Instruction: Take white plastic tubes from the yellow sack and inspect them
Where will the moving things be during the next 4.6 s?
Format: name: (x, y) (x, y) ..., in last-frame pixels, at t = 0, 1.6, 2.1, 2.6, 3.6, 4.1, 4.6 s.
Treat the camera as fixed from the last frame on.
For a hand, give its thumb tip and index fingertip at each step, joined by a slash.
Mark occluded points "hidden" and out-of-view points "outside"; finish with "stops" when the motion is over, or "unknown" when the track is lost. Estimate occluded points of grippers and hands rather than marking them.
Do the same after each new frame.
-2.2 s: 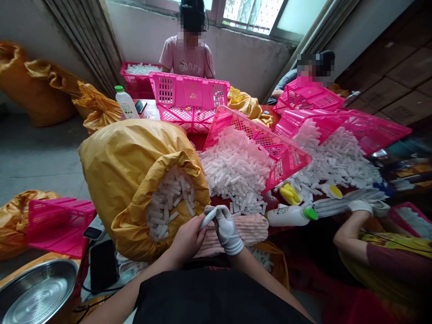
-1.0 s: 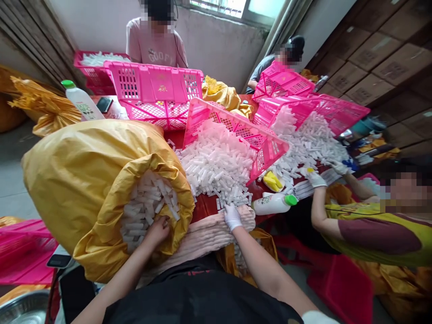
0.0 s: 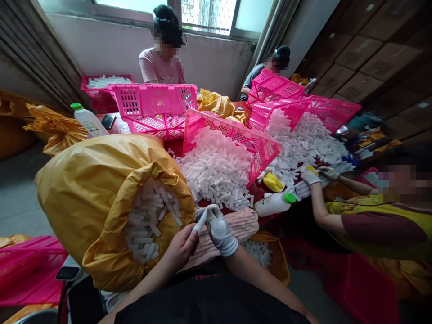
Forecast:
white plastic tube: hidden hidden (173, 225) (195, 223) (197, 246) (198, 256) (257, 243)
left hand: (198, 231)/(203, 233) (170, 217)/(171, 213) (173, 229)/(172, 224) (197, 227)/(197, 217) (198, 254)/(203, 246) (200, 245)/(209, 262) (161, 232)/(165, 228)
right hand: (210, 209)/(206, 212) (253, 216)/(252, 211) (243, 194)/(244, 196) (232, 203)/(231, 195) (204, 233)/(199, 232) (208, 239)/(196, 245) (248, 235)/(245, 233)

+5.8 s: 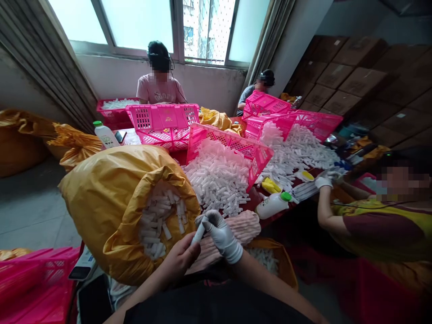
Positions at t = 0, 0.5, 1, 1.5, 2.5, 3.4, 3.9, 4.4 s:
white plastic tube: (198, 234) (218, 236) (234, 227) hidden hidden hidden hidden hidden
white plastic tube: hidden hidden hidden hidden (208, 215) (212, 233) (212, 235) (261, 246)
left hand: (198, 242)/(204, 241) (215, 238)/(220, 240) (239, 231)/(241, 241) (174, 230)/(174, 230) (211, 220)/(214, 220) (215, 236)/(218, 238) (214, 242)/(215, 256) (186, 226)/(186, 224)
right hand: (205, 222)/(203, 219) (226, 221)/(217, 222) (235, 226)/(230, 231) (268, 243)/(269, 243) (207, 200)/(210, 199) (216, 217)/(209, 225) (210, 233)/(207, 237) (258, 242)/(255, 241)

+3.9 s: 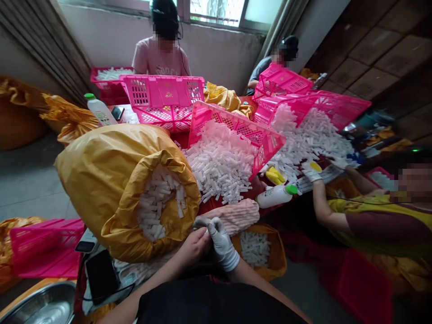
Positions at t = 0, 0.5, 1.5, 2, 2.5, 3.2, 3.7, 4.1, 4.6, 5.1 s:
white plastic tube: (211, 226) (258, 235) hidden hidden hidden hidden hidden hidden hidden hidden
white plastic tube: hidden hidden (202, 206) (238, 225) (264, 240) hidden hidden hidden hidden hidden
white plastic tube: hidden hidden hidden hidden hidden (189, 207) (206, 205) (205, 219) hidden hidden
small white plastic cap: hidden hidden hidden hidden hidden (204, 199) (217, 192) hidden hidden hidden
left hand: (212, 234)/(212, 246) (185, 211)/(185, 209) (203, 209)/(208, 214) (208, 207)/(214, 211) (169, 208)/(169, 204) (186, 209)/(185, 206) (205, 208)/(209, 211) (201, 218)/(209, 226) (183, 230)/(186, 230) (175, 219)/(174, 215)
right hand: (208, 224)/(205, 228) (255, 231)/(253, 229) (206, 193)/(199, 200) (202, 201)/(201, 205) (260, 234)/(259, 235) (201, 191)/(203, 186) (218, 182)/(219, 186) (218, 200)/(203, 207) (243, 227)/(246, 225) (205, 206)/(201, 206)

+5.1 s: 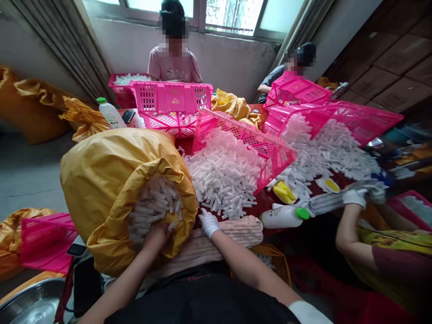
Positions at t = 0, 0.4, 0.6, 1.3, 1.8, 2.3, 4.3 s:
left hand: (169, 230)/(170, 226) (187, 236)/(190, 229) (189, 241)/(194, 232) (177, 231)/(179, 224) (164, 219)/(162, 215) (163, 220)/(162, 220) unknown
right hand: (203, 219)/(200, 218) (194, 207)/(197, 202) (190, 221)/(187, 224) unknown

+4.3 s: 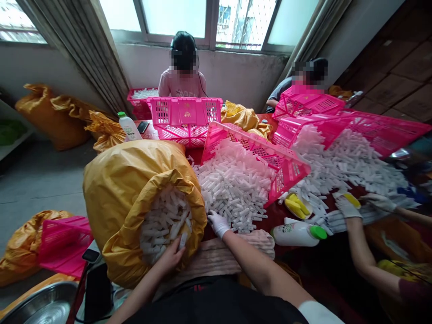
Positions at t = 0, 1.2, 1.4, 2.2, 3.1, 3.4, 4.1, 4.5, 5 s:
white plastic tube: hidden hidden hidden hidden hidden hidden hidden (182, 236) (203, 246)
right hand: (208, 221)/(205, 219) (208, 240)/(200, 248) (204, 244)/(200, 243) (208, 223)/(210, 223) (209, 228)/(203, 236) (215, 228)/(205, 235) (258, 261)/(257, 257) (213, 224)/(212, 219) (204, 239)/(206, 238)

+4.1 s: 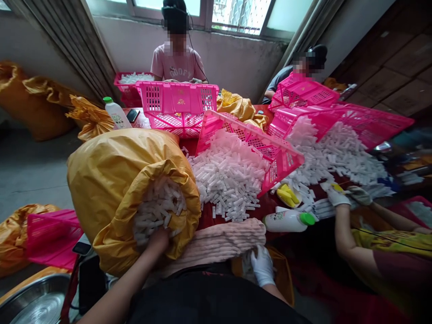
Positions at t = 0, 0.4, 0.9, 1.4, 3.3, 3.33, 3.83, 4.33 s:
white plastic tube: hidden (176, 226) (198, 235) (193, 241) hidden hidden hidden hidden
white plastic tube: hidden hidden hidden hidden (180, 227) (179, 230) (197, 239) (205, 244)
small white plastic cap: hidden hidden hidden hidden (207, 210) (207, 210) (202, 223) hidden
right hand: (250, 247)/(249, 243) (208, 214)/(207, 209) (198, 228)/(200, 227) (206, 219)/(199, 223) unknown

